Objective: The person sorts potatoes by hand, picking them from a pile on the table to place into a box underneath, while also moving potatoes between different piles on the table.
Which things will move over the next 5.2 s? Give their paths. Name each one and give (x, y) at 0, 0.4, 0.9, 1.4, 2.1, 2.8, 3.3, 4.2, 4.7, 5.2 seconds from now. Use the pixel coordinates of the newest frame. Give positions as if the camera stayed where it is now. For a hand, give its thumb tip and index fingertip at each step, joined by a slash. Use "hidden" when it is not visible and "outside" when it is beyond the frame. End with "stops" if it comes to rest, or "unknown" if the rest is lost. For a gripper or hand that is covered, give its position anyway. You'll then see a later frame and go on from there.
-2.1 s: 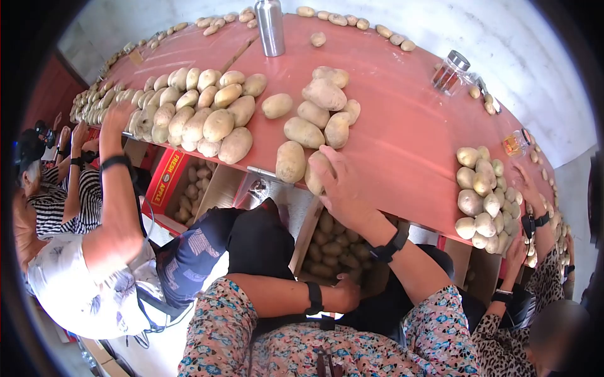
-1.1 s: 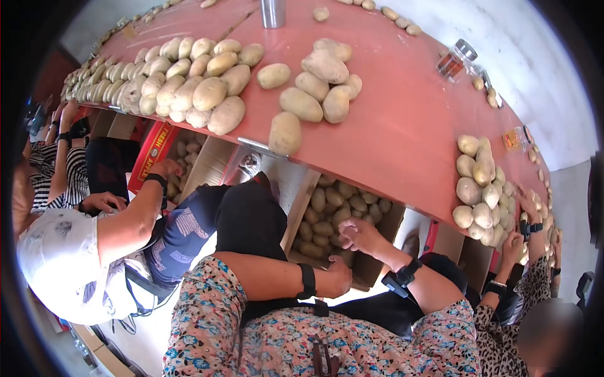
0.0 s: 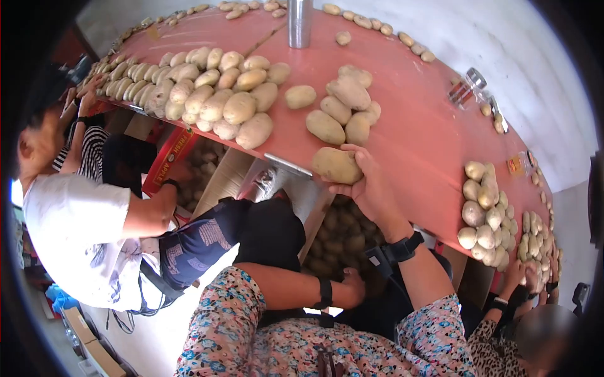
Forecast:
large oval potato: (337, 166) (350, 249) (357, 242) hidden hidden hidden hidden hidden hidden hidden
tan oval potato: (358, 129) (358, 129) (358, 129) (358, 129) (357, 123) (355, 237) hidden hidden hidden hidden
large pale lumpy potato: (349, 92) (349, 92) (349, 92) (349, 92) (349, 92) (349, 92) (349, 92) (393, 105) (380, 244) (380, 225)
left hand: (343, 297)/(351, 290) (331, 307)/(338, 302) (338, 305)/(340, 302) (345, 298)/(346, 294) (348, 294)/(351, 289) (346, 296)/(349, 290) (351, 292)/(358, 287) (350, 294)/(359, 286) (344, 302)/(351, 298) (351, 291)/(358, 286)
right hand: (357, 153)/(347, 147) (349, 247)/(350, 241) (376, 247)/(373, 246) (349, 231)/(348, 230) (348, 149)/(349, 125) (355, 248)/(351, 235) (358, 183)/(366, 159) (396, 100)/(397, 102) (391, 240)/(378, 242) (368, 174)/(365, 167)

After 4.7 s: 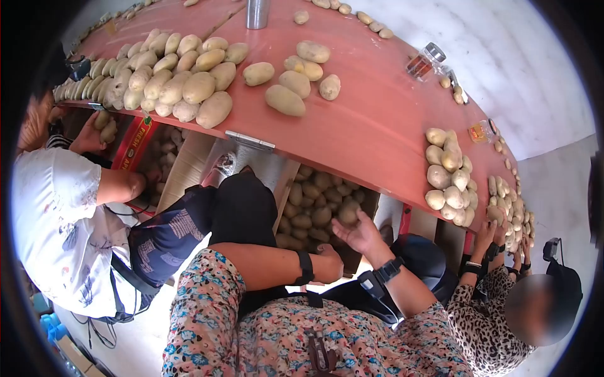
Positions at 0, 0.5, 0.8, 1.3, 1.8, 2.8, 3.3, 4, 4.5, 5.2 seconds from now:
large pale lumpy potato: (348, 213) (347, 193) (347, 193) (347, 193) hidden hidden hidden hidden hidden hidden
small pale potato: (329, 87) (329, 87) (324, 85) (339, 130) hidden hidden hidden hidden hidden hidden
pale oblong potato: (313, 52) (313, 52) (313, 52) (313, 52) (313, 52) (307, 51) (329, 67) (337, 88) (337, 88) (337, 136)
smooth yellow-tan potato: hidden hidden hidden hidden hidden hidden (313, 50) (341, 60) (360, 108) (370, 155)
left hand: (321, 275)/(328, 270) (326, 262)/(332, 257) (328, 263)/(333, 258) (320, 269)/(329, 260) (323, 266)/(329, 263) (335, 263)/(336, 257) (335, 260)/(334, 255) (329, 260)/(333, 255) (328, 248)/(336, 240) (344, 152)/(355, 119)
right hand: (359, 207)/(346, 211) (331, 137)/(328, 132) (319, 88)/(329, 67) (340, 135)/(338, 116) (369, 197)/(354, 199) (299, 35)/(313, 32) (307, 51)/(308, 49) (333, 64)/(350, 49) (351, 110)/(369, 98) (383, 138)/(362, 150)

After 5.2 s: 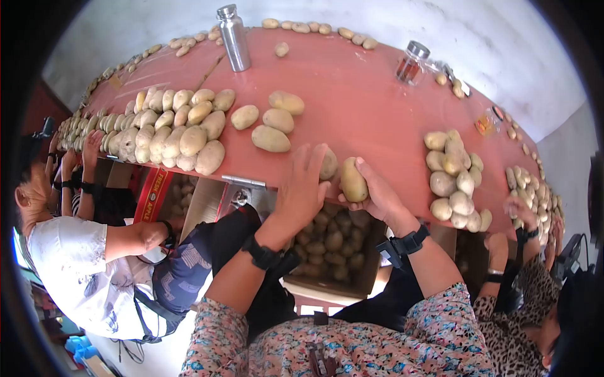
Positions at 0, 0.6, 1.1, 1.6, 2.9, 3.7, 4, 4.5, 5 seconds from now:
pale oblong potato: (327, 163) (322, 159) (332, 225) hidden hidden hidden hidden hidden hidden
knobbly yellow potato: (287, 103) (287, 103) (287, 103) (287, 103) (282, 111) (355, 161) (379, 191) (327, 233) hidden
pale oval potato: (278, 121) (278, 121) (278, 121) (278, 121) (275, 125) (327, 167) (327, 167) (327, 167) (323, 159)
long greenish-tan potato: (271, 139) (271, 139) (271, 139) (271, 139) (271, 139) (303, 161) stops
left hand: (323, 182)/(324, 148) (332, 184)/(327, 152) (339, 236)/(353, 209) (323, 239)/(324, 226) (249, 148)/(249, 150) (305, 170)/(288, 151) (304, 170)/(290, 151) (298, 167)/(293, 153) (294, 171)/(288, 155)
right hand: (362, 159)/(345, 174) (346, 231)/(335, 236) (368, 217)/(337, 224) (344, 230)/(331, 238) (260, 110)/(268, 109) (344, 160)/(345, 145) (383, 185)/(382, 170) (342, 235)/(338, 240) (326, 171)/(324, 147)

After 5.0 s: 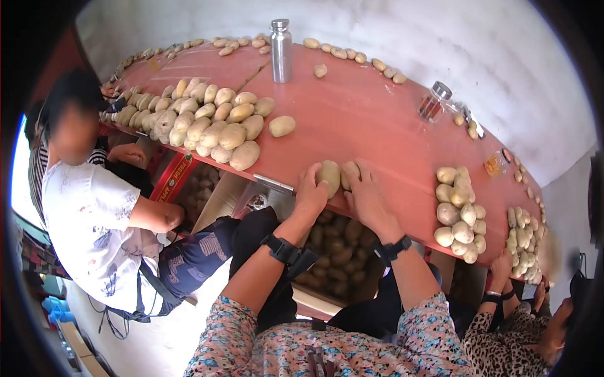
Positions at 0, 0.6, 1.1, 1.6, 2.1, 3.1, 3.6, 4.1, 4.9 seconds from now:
pale oval potato: (350, 174) (340, 257) hidden hidden hidden hidden hidden hidden hidden
long greenish-tan potato: (328, 177) (328, 171) (331, 243) (346, 237) hidden hidden hidden hidden hidden
left hand: (322, 181)/(318, 167) (338, 190)/(328, 163) (337, 251)/(328, 232) (331, 235)/(328, 232) (310, 217)/(346, 222) (293, 228)/(290, 216) (287, 238)/(284, 223) (295, 237)/(292, 227) (299, 235)/(295, 228)
right hand: (351, 185)/(353, 164) (350, 246)/(336, 251) (346, 245)/(326, 249) (355, 242)/(346, 246) (327, 268)/(319, 273) (337, 263)/(336, 257) (312, 249)/(310, 239) (331, 290)/(322, 266) (421, 238)/(421, 224)

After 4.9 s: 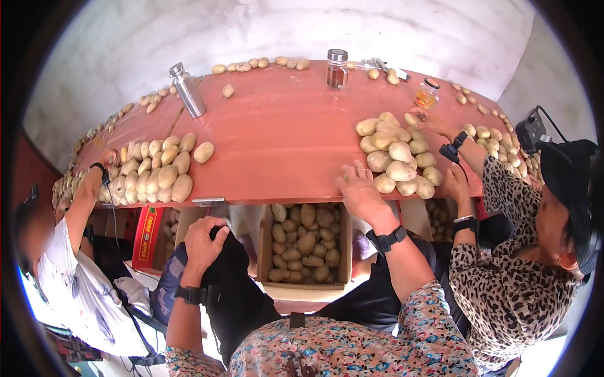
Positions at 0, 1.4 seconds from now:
right hand: (350, 193)/(342, 181) (299, 248)/(291, 242)

